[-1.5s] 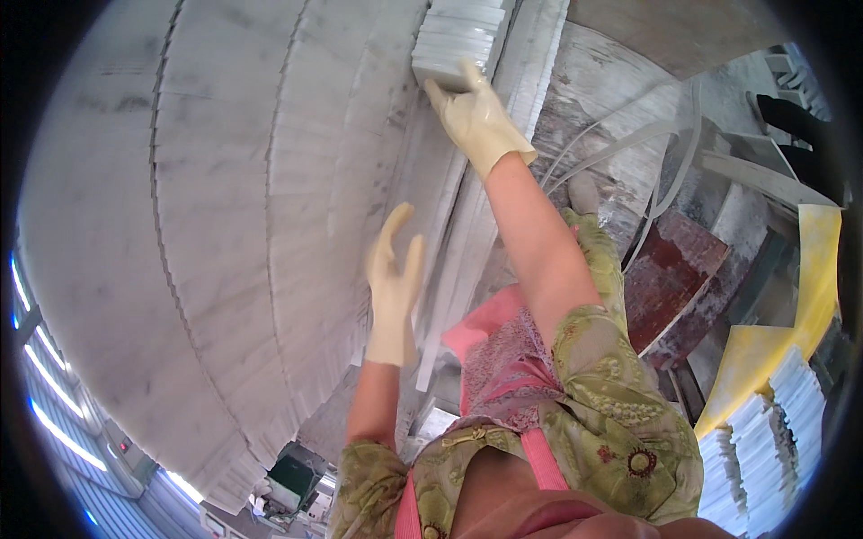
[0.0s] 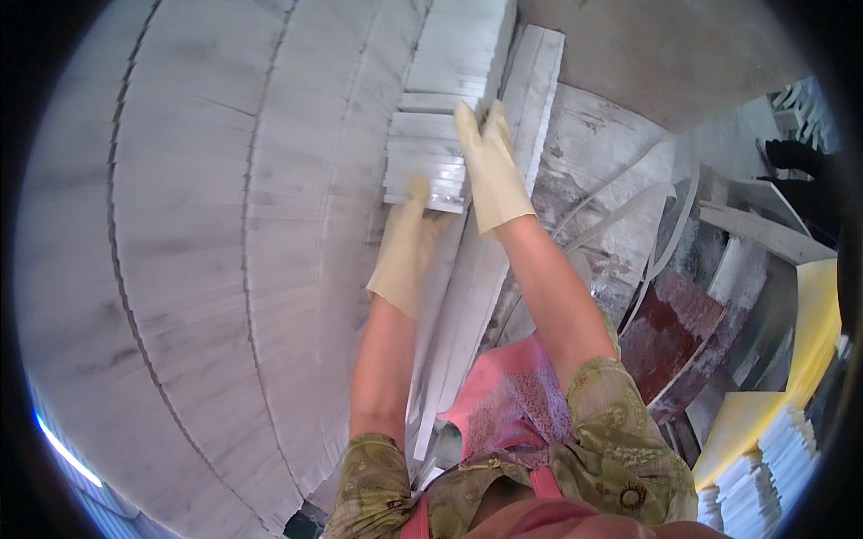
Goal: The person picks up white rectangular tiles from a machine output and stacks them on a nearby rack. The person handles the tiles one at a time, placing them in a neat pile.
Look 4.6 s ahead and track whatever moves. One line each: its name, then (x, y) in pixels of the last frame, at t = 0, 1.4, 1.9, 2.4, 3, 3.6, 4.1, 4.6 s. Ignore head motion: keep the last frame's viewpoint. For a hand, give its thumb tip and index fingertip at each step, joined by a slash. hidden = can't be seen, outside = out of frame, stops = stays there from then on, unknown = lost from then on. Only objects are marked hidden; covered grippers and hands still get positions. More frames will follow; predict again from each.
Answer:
left hand: (420, 174)/(434, 177) (421, 208)/(415, 205) (450, 267)/(430, 233) stops
right hand: (455, 100)/(494, 98) (496, 108)/(505, 86) (463, 110)/(493, 108) (473, 92)/(487, 100) (495, 159)/(487, 160) (527, 167)/(531, 153) (468, 163)/(481, 116) (437, 161)/(494, 143)

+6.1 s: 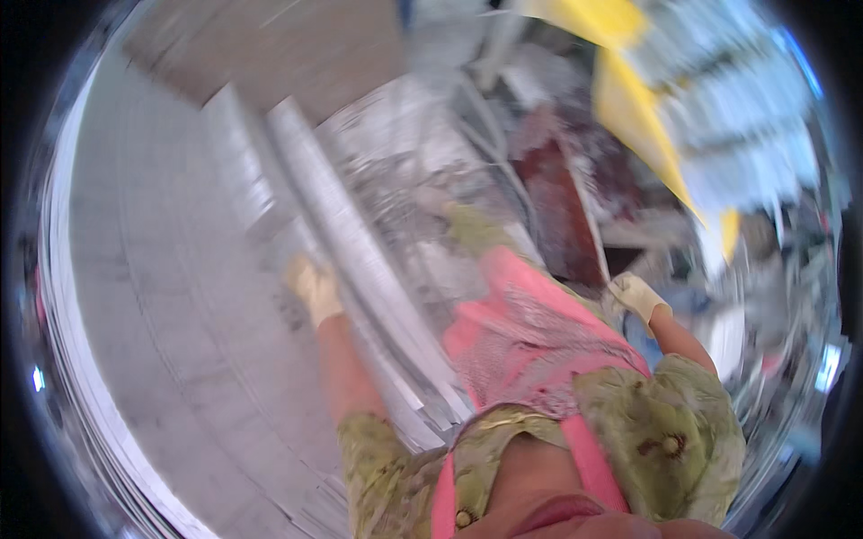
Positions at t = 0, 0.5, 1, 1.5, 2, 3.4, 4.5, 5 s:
small stack of white tiles: hidden hidden hidden (788, 229) (783, 228) (786, 202) (734, 216) (725, 215)
white square tiles: hidden hidden hidden hidden (806, 204) (806, 204) (806, 204) (787, 202)
left hand: (329, 265)/(303, 254) (514, 310)/(510, 297) (723, 297)/(720, 299) (772, 245)/(766, 245) (779, 202)/(771, 202) (765, 205)/(751, 190) (722, 206)/(706, 210) (714, 205)/(699, 209)
right hand: (601, 289)/(608, 298) (634, 363)/(629, 371) (698, 345)/(690, 353) (747, 277)/(743, 278) (766, 236)/(777, 215) (768, 211)/(778, 183) (774, 206)/(778, 189) (763, 209)/(771, 189)

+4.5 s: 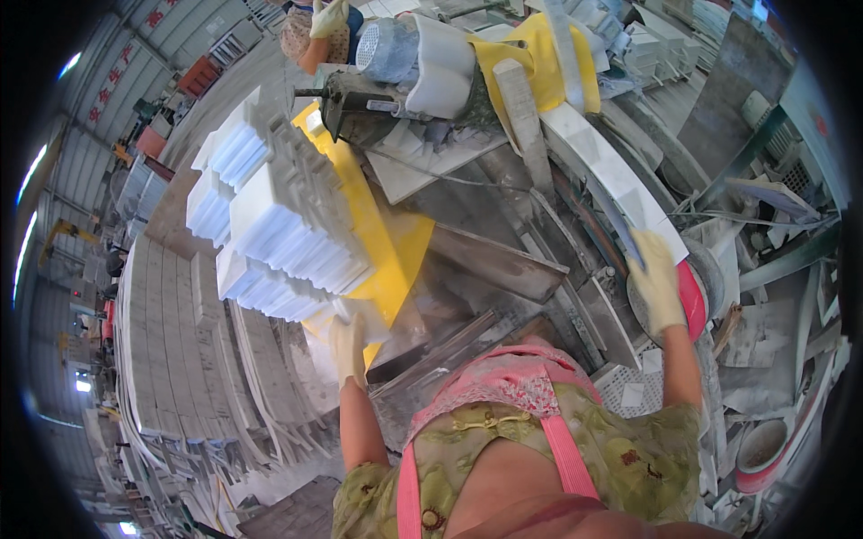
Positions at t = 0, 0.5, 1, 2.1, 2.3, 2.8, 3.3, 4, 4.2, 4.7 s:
white square tiles: (663, 243) (666, 246) (661, 225) (481, 263) (389, 304) (377, 328) hidden hidden hidden hidden
white square tiles: hidden hidden hidden (627, 200) (627, 200) (627, 200) (635, 204) (609, 174) (601, 163) (528, 186)
left hand: (356, 313)/(350, 318) (354, 313)/(348, 319) (351, 315)/(345, 319) (358, 303)/(355, 309) (362, 302)/(360, 311) (354, 296)/(359, 300) (358, 312)/(339, 307) (357, 315)/(341, 309) (358, 320)/(339, 316) (364, 304)/(346, 310)
right hand: (629, 267)/(633, 230) (658, 271)/(666, 230) (659, 245)/(650, 218) (520, 253)/(499, 230) (420, 285)/(406, 264) (358, 345)/(352, 322) (644, 218)/(633, 193) (613, 195)/(604, 167) (609, 185)/(599, 159) (538, 182)/(534, 182)

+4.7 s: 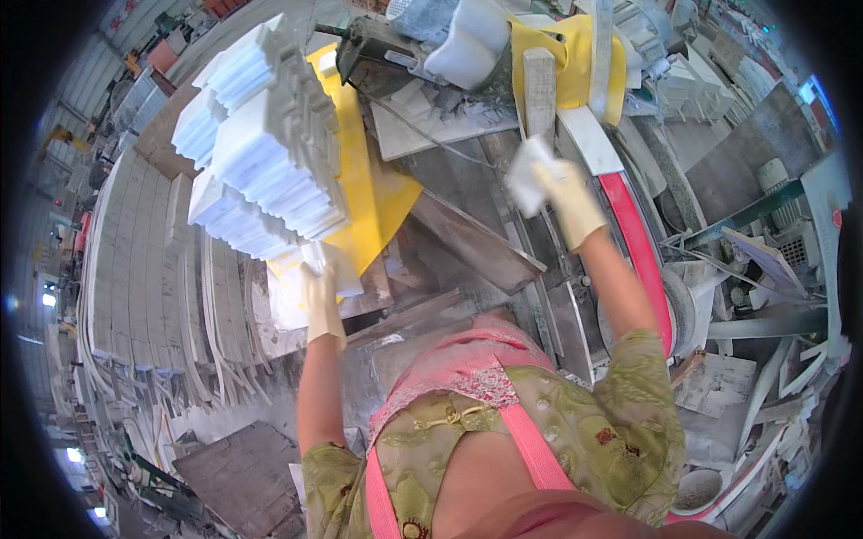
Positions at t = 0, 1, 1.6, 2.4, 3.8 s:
small stack of white tiles: (330, 269) (335, 267) (320, 285) (326, 274) (335, 266)
white square tiles: (600, 156) (600, 156) (588, 128) (614, 185) (619, 186)
left hand: (333, 255)/(314, 258) (339, 261)/(303, 257) (322, 282)/(289, 278) (330, 270)/(298, 267) (335, 259)/(313, 250)
right hand: (541, 174)/(536, 173) (445, 217)/(441, 201) (558, 129)/(577, 111) (588, 171)/(607, 157) (619, 215)/(616, 186)

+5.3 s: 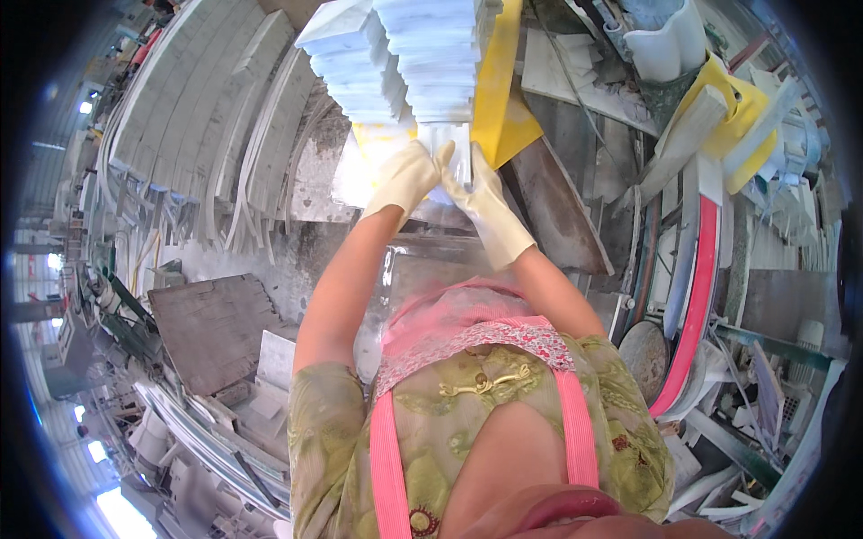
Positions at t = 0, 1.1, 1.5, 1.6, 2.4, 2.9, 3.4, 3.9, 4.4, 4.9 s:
small stack of white tiles: (445, 155) (419, 161) (411, 167) (412, 165) (414, 161) (403, 161) (471, 228) (422, 164) stops
left hand: (458, 146)/(422, 164) (411, 191)/(399, 131) (391, 183)/(375, 157) (390, 181)/(381, 158) (423, 194)/(396, 135) (414, 167)/(396, 109) (532, 199)/(540, 161) (426, 197)/(409, 120) (424, 183)/(409, 137) (433, 183)/(411, 147)
right hand: (461, 157)/(463, 146) (449, 153)/(444, 135) (436, 147)/(432, 137) (435, 146)/(431, 136) (433, 162)/(422, 137) (604, 211)/(602, 194) (559, 431)/(557, 424) (636, 369)/(633, 354) (610, 278)/(600, 266) (551, 205)/(540, 201)

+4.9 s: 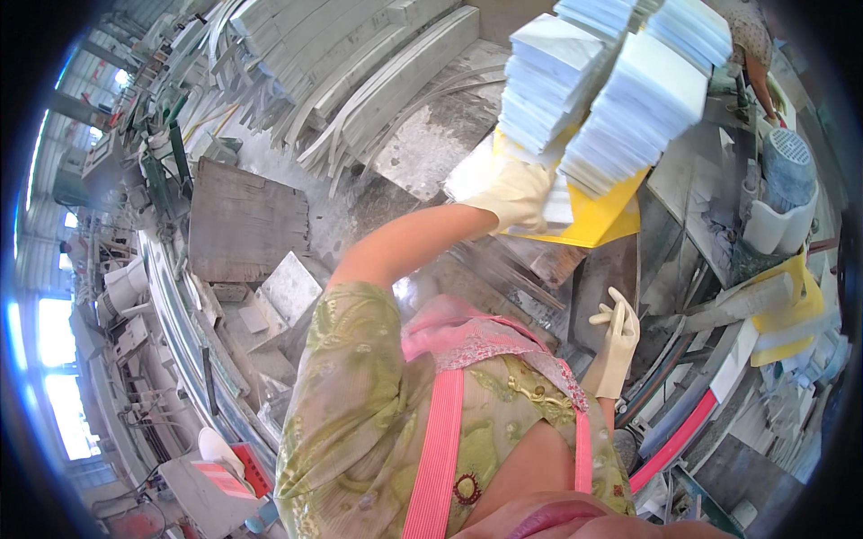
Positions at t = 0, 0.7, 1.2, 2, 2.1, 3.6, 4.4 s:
small stack of white tiles: (546, 202) (421, 140) (389, 100) (488, 119) (489, 117) (497, 56) (465, 10)
left hand: (541, 226)/(539, 183) (407, 137)/(414, 124) (375, 91)/(395, 95) (370, 45)/(374, 53) (378, 39)/(382, 47) (423, 46)/(431, 46) (425, 31)/(431, 31)
right hand: (622, 302)/(613, 291) (420, 140)/(439, 126) (390, 89)/(398, 92) (481, 107)/(510, 117) (483, 107)/(511, 117) (489, 54)/(513, 56) (472, 4)/(473, 1)

